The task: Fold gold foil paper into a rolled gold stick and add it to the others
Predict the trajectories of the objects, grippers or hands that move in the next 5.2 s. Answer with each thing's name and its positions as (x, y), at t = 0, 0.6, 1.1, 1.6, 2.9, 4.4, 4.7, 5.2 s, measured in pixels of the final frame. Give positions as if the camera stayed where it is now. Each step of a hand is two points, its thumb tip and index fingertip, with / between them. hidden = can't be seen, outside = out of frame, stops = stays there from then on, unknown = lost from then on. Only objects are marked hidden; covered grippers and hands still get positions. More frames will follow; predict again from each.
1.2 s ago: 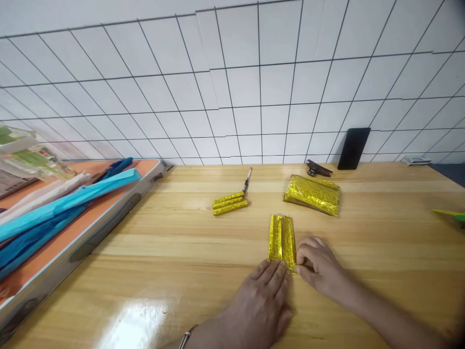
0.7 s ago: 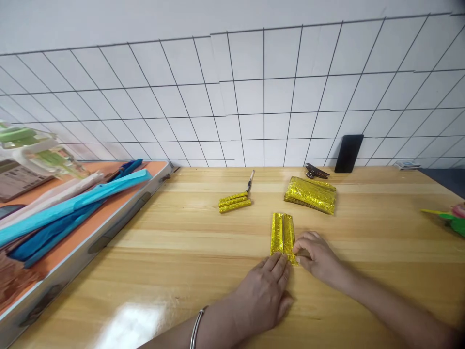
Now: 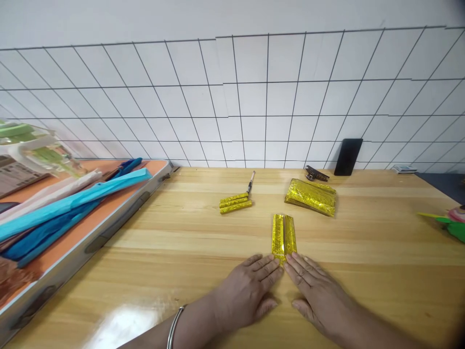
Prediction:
folded gold foil sheet: (284, 239) (283, 238) (283, 238) (287, 238) (281, 243) (294, 259) (294, 260) (292, 266)
left hand: (277, 305)/(286, 270) (274, 292)/(283, 270) (266, 279)/(278, 272) (277, 291)/(287, 274) (285, 318)/(285, 278) (282, 286)/(282, 270) (284, 292)/(283, 270) (269, 265)/(276, 254)
right hand: (298, 297)/(285, 265) (297, 288)/(283, 263) (309, 288)/(294, 264) (311, 289)/(296, 266) (309, 286)/(295, 268) (313, 305)/(300, 288) (320, 275)/(309, 252) (320, 301)/(306, 291)

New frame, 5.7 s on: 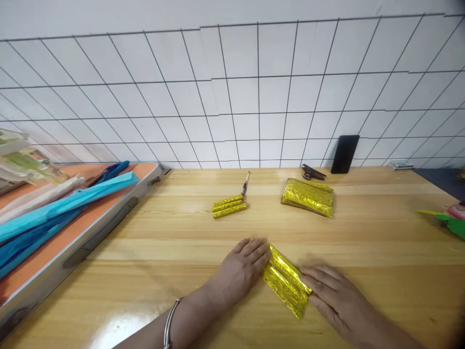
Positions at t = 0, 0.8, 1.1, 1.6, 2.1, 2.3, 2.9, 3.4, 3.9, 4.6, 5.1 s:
folded gold foil sheet: (286, 280) (278, 264) (279, 265) (279, 266) (279, 266) (279, 267) (277, 260) stops
left hand: (262, 268)/(274, 254) (270, 262)/(276, 244) (268, 263)/(275, 241) (277, 278)/(276, 241) (276, 280)/(276, 244) (274, 280)/(279, 245) (271, 271)/(277, 240) (270, 272)/(278, 243) (276, 276)/(279, 246) (279, 289)/(280, 248) (278, 292)/(282, 252)
right hand: (314, 298)/(298, 280) (301, 265)/(288, 247) (281, 261)/(272, 238) (283, 262)/(273, 238) (283, 266)/(274, 239) (283, 268)/(274, 238) unknown

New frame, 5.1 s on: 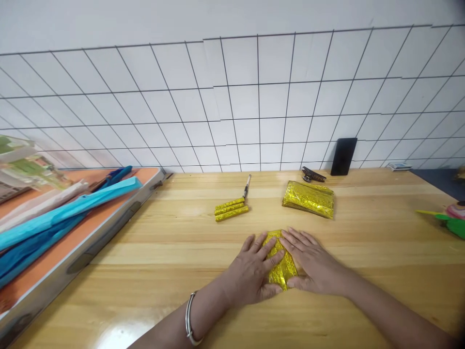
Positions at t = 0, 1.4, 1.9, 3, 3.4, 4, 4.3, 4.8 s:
left hand: (281, 293)/(284, 253) (279, 307)/(283, 251) unknown

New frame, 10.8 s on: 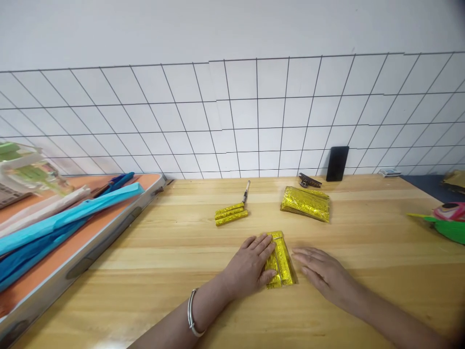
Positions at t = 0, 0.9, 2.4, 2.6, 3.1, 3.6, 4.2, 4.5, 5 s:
folded gold foil sheet: (278, 259) (275, 260) (277, 261) (277, 260) (275, 253) (273, 253) (273, 252) (273, 254) (273, 249)
left hand: (275, 275)/(278, 246) (275, 273)/(275, 240) (275, 276)/(279, 248) (274, 273)/(279, 245) (270, 261)/(276, 241) (274, 274)/(275, 240) (274, 279)/(276, 241) (272, 274)/(276, 249) (274, 284)/(282, 268)
right hand: (305, 270)/(292, 256) (273, 264)/(269, 235) (289, 283)/(279, 254) (291, 284)/(280, 258) (294, 269)/(281, 257) (291, 271)/(282, 270) stops

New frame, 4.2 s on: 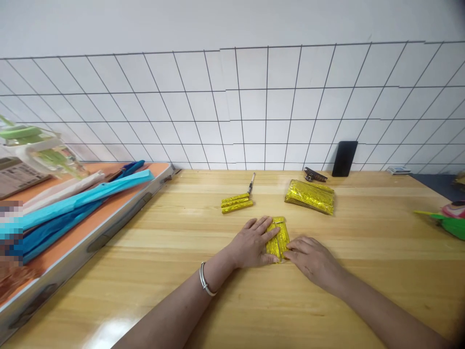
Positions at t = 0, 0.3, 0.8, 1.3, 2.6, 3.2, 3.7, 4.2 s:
left hand: (278, 263)/(281, 230) (276, 259)/(281, 237) (278, 267)/(285, 253) (273, 262)/(278, 260) (273, 260)/(283, 257) (275, 260)/(284, 256) (275, 254)/(277, 255) (270, 250)/(273, 255)
right hand: (295, 258)/(285, 257) (295, 258)/(285, 257) (295, 257)/(286, 254) (294, 258)/(286, 256) (292, 258)/(282, 256) (289, 258)/(281, 255) (286, 252)/(283, 255) (287, 249)/(284, 253)

